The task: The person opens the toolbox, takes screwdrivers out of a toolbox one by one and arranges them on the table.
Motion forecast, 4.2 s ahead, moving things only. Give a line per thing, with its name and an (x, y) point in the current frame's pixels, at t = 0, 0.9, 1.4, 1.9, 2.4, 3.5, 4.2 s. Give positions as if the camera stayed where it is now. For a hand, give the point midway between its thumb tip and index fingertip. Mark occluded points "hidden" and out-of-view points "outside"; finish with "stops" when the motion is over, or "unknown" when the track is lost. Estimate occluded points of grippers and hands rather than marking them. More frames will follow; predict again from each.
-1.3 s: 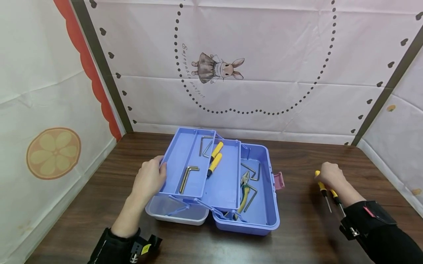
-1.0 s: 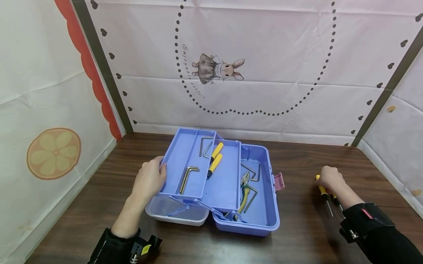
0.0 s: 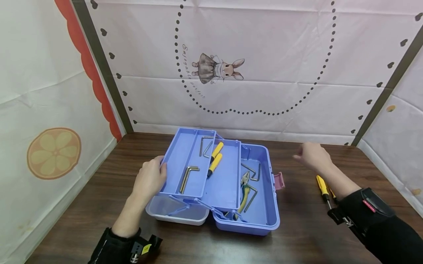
yellow-handled screwdriver: (213, 167) (213, 167) (212, 169) (214, 170) (225, 167) (297, 161) (314, 183)
right hand: (286, 157) (215, 158) (207, 161) (206, 159) (212, 156) (285, 155) (301, 173)

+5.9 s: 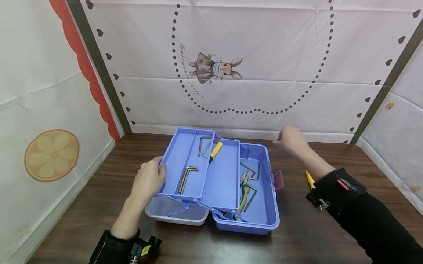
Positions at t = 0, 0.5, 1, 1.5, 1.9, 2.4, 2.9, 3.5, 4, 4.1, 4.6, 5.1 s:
yellow-handled screwdriver: (214, 153) (214, 153) (214, 154) (214, 154) (217, 156) (225, 159) (243, 144) (287, 152) (298, 173) (299, 175) (303, 181) (304, 178)
right hand: (268, 146) (226, 146) (209, 150) (208, 148) (209, 148) (214, 150) (232, 139) (277, 145) (287, 166) (288, 168) (292, 174) (289, 168)

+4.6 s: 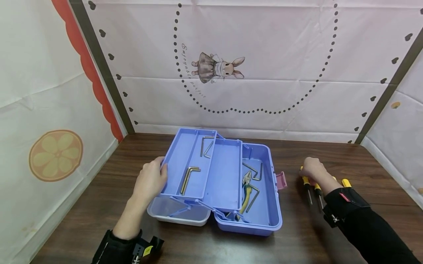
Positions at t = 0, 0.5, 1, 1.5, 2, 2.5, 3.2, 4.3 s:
right hand: (295, 174) (292, 168) (274, 186) (260, 196) (261, 197) (264, 198) (261, 197) (249, 173)

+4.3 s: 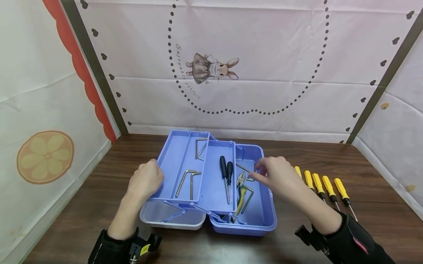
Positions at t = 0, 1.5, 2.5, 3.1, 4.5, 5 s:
black-handled screwdriver: (225, 175) (225, 175) (225, 158) (264, 148) (292, 183) (293, 184)
right hand: (243, 173) (211, 160) (214, 149) (250, 138) (279, 171) (281, 169)

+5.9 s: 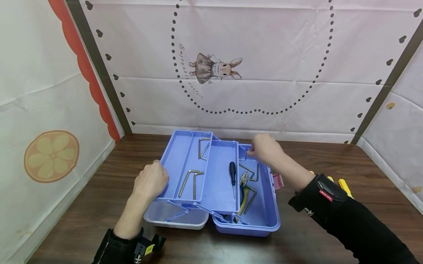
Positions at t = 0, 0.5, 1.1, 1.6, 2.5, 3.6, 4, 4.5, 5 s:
black-handled screwdriver: (233, 177) (234, 178) (232, 180) (231, 176) (251, 148) (287, 181) stops
right hand: (242, 155) (221, 161) (219, 165) (220, 164) (237, 140) (273, 170) (276, 172) stops

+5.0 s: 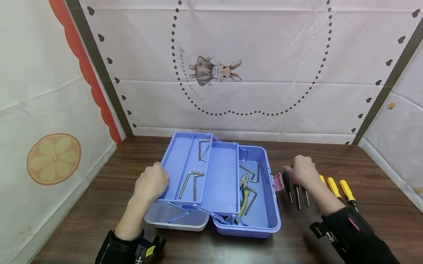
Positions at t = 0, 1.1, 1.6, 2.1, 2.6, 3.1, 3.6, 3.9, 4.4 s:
blue toolbox with white lid: (214, 186) (214, 186) (214, 186) (214, 186) (214, 185) (213, 183) (222, 179) (230, 177) (238, 178)
left hand: (153, 171) (153, 172) (146, 164) (153, 197) (149, 198) (148, 177) (171, 160) (201, 165) (232, 171)
right hand: (278, 171) (260, 202) (260, 203) (260, 202) (260, 203) (260, 203) (260, 203) (260, 202) (265, 190)

